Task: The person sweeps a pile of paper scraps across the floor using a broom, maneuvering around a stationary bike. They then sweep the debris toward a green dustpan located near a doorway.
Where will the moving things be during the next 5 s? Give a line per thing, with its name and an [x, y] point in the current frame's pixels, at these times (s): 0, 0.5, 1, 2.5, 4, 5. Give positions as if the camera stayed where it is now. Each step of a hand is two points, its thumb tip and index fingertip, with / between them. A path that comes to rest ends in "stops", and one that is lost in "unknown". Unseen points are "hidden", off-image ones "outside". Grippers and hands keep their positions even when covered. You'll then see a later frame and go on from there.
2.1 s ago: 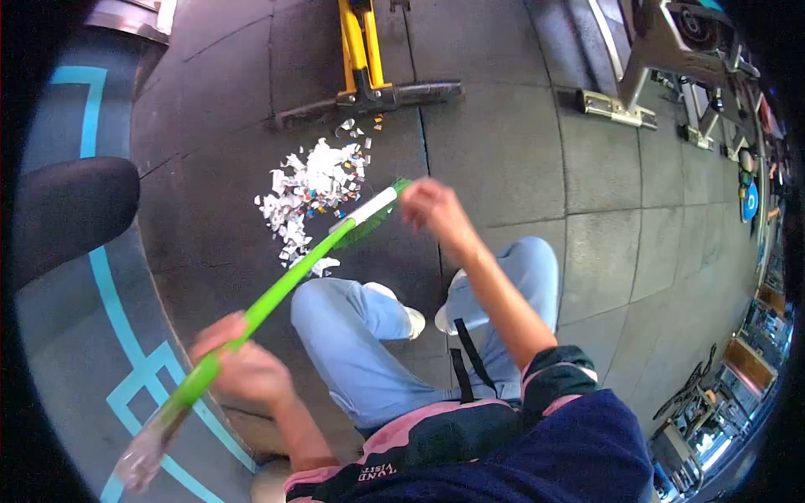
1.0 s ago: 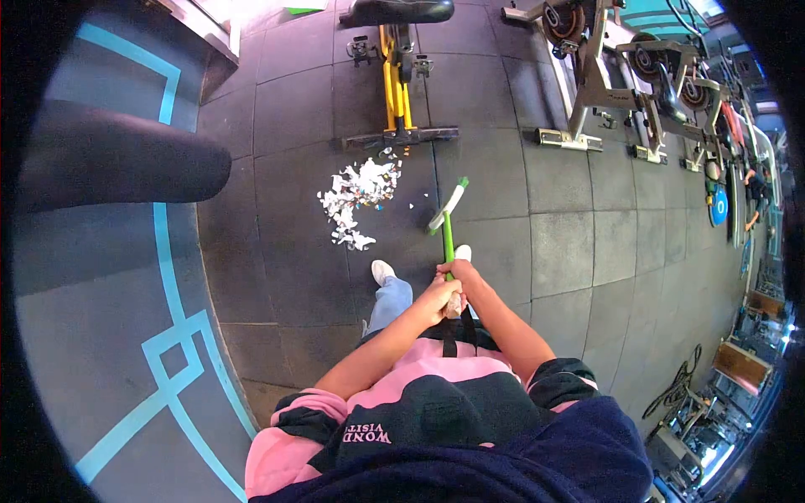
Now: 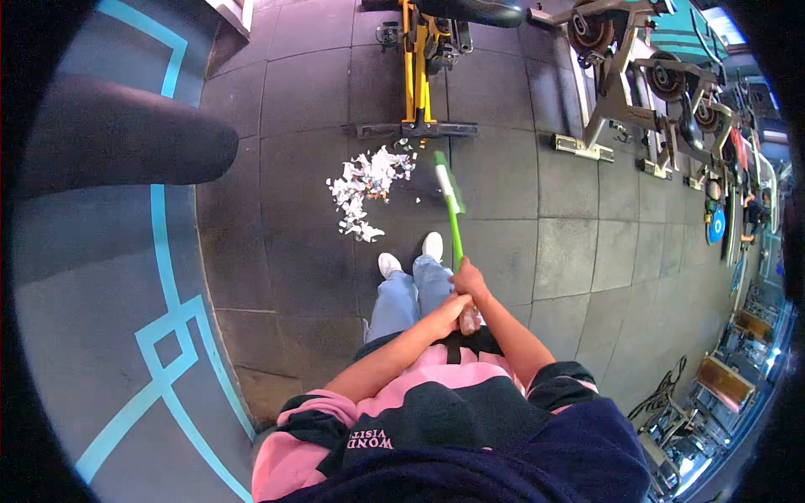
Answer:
green broom: [455, 229] [425, 219] [459, 192] [407, 225] [395, 189] [398, 181]
pile of white paper scraps: [365, 182] [376, 174] [362, 172] [346, 180] [335, 179] [335, 179]
left hand: [473, 297]/[476, 299] [452, 278]/[456, 281] [463, 251]/[468, 254] [437, 306]/[440, 302] [378, 243]/[369, 226] [391, 243]/[398, 245]
right hand: [450, 279]/[464, 262] [431, 262]/[435, 258] [458, 230]/[463, 225] [417, 281]/[427, 262] [378, 220]/[388, 219] [398, 219]/[403, 217]

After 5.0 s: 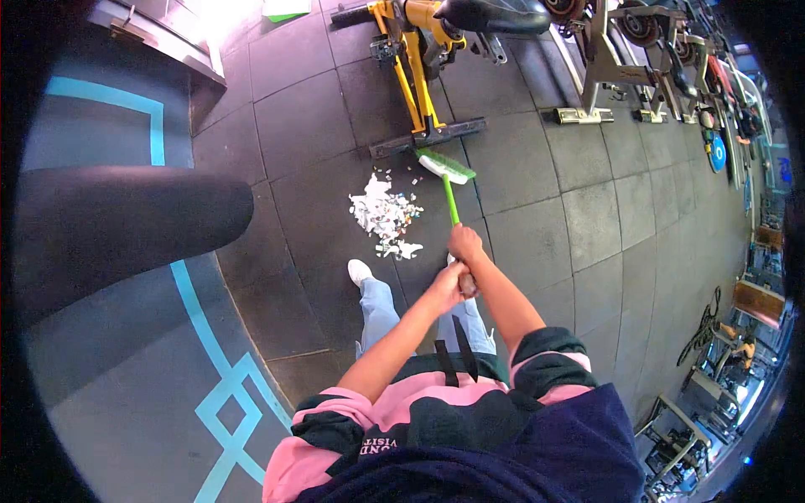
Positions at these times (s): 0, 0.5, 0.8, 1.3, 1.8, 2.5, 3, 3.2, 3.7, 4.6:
green broom: [452, 201] [430, 243] [446, 210] [423, 242] [445, 206] [443, 247] [400, 253] [390, 253] [427, 292] [417, 273]
pile of white paper scraps: [385, 214] [380, 221] [381, 218] [379, 223] [380, 220] [380, 220] [373, 218] [364, 218] stops
left hand: [468, 266]/[473, 266] [475, 322]/[482, 318] [472, 286]/[479, 281] [462, 311]/[469, 304] [460, 274]/[467, 266] [479, 334]/[476, 320] [430, 326]/[417, 306] [429, 340]/[411, 315] [441, 361]/[429, 341] [418, 369]/[404, 336]
right hand: [456, 236]/[459, 234] [454, 291]/[454, 281] [458, 252]/[460, 244] [442, 281]/[445, 276] [450, 241]/[455, 236] [458, 299]/[462, 282] [404, 293]/[410, 279] [398, 303]/[405, 283] [420, 326]/[427, 316] [397, 318]/[405, 312]

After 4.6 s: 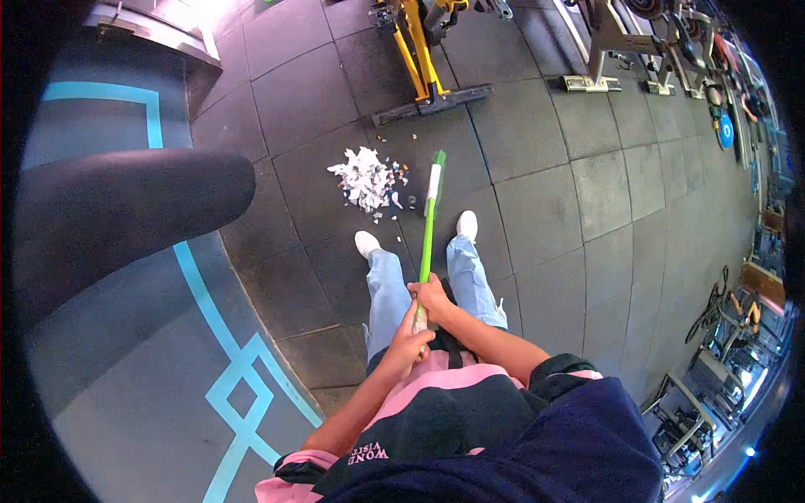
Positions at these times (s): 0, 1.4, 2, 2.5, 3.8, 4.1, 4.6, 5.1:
green broom: [428, 236] [384, 212] [404, 183] [417, 187] [392, 185] [408, 198] [418, 192] [402, 217]
pile of white paper scraps: [366, 179] [345, 167] [345, 161] [345, 161] [345, 171] stops
left hand: [432, 338]/[416, 304] [415, 309]/[393, 279] [413, 252]/[405, 234] [449, 278]/[432, 252] [429, 264]/[421, 245] [465, 290]/[454, 268] [447, 279]/[443, 260] [444, 300]/[422, 273]
right hand: [408, 285]/[416, 280] [387, 270]/[392, 264] [403, 228]/[412, 220] [431, 239]/[440, 230] [408, 231]/[417, 221] [438, 250]/[442, 237] [431, 241]/[440, 229] [417, 265]/[424, 257]

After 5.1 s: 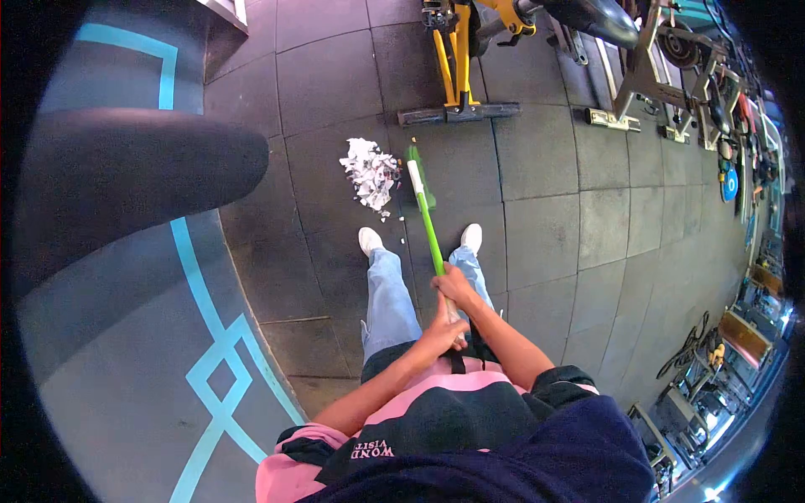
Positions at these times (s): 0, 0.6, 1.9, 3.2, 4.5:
green broom: [430, 231] [403, 225] [391, 219] [412, 221] [420, 202]
left hand: [467, 323]/[445, 292] [442, 340]/[418, 303] [425, 304]/[403, 272] [417, 347]/[402, 305] [406, 279]/[403, 256]
right hand: [436, 281]/[442, 273] [410, 284]/[412, 274] [395, 262]/[398, 259] [397, 288]/[405, 273] [403, 239]/[413, 236]

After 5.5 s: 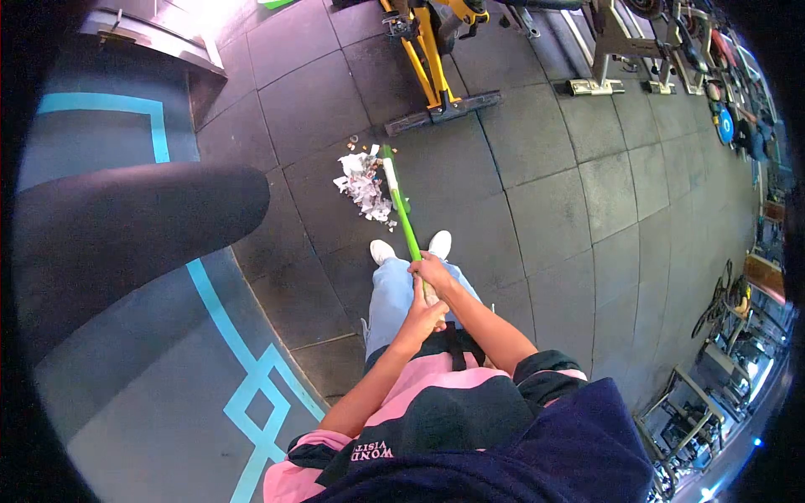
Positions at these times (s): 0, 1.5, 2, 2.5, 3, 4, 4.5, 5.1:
green broom: [406, 224] [420, 284] [387, 273] [375, 270] [366, 266] [345, 261] [370, 271] [322, 231]
pile of white paper scraps: [365, 185] [361, 184] [361, 184] [358, 189] [354, 192] [337, 188] [326, 186] [314, 179]
left hand: [446, 306]/[423, 274] [386, 361]/[393, 325] [361, 351]/[365, 319] [348, 380]/[346, 337] [353, 352]/[352, 319] [324, 350]/[325, 318] [331, 351]/[338, 318] [305, 330]/[306, 290]
right hand: [410, 268]/[412, 262] [399, 316]/[403, 313] [361, 305]/[366, 300] [347, 321]/[356, 305] [347, 303]/[351, 297] [328, 301]/[338, 299] [347, 306]/[358, 301] [307, 277]/[314, 268]

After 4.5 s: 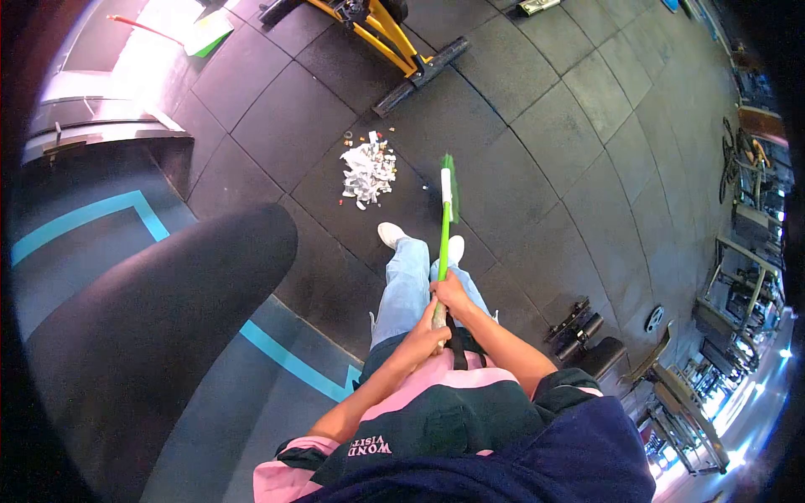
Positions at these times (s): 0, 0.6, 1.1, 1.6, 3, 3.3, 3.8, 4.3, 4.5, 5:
green broom: [444, 239] [382, 218] [405, 232] [402, 213] [373, 176] [391, 191] [348, 172] [373, 191] [359, 182] [341, 162]
pile of white paper scraps: [369, 170] [350, 170] [349, 163] [349, 163] [347, 155] [345, 154] [330, 160] [323, 154] stops
left hand: [449, 333]/[436, 298] [412, 325]/[392, 285] [416, 301]/[407, 278] [421, 324]/[402, 284] [420, 267]/[392, 235] [428, 310]/[403, 271] [369, 230]/[357, 207] [396, 286]/[381, 255] [374, 239]/[367, 219] [375, 264]/[352, 227]
right hand: [431, 286]/[438, 277] [384, 273]/[386, 261] [403, 273]/[406, 270] [401, 272]/[410, 263] [382, 225]/[380, 213] [397, 256]/[398, 239] [353, 209]/[356, 203] [383, 244]/[385, 234] [366, 218]/[369, 219] [355, 217]/[359, 207]

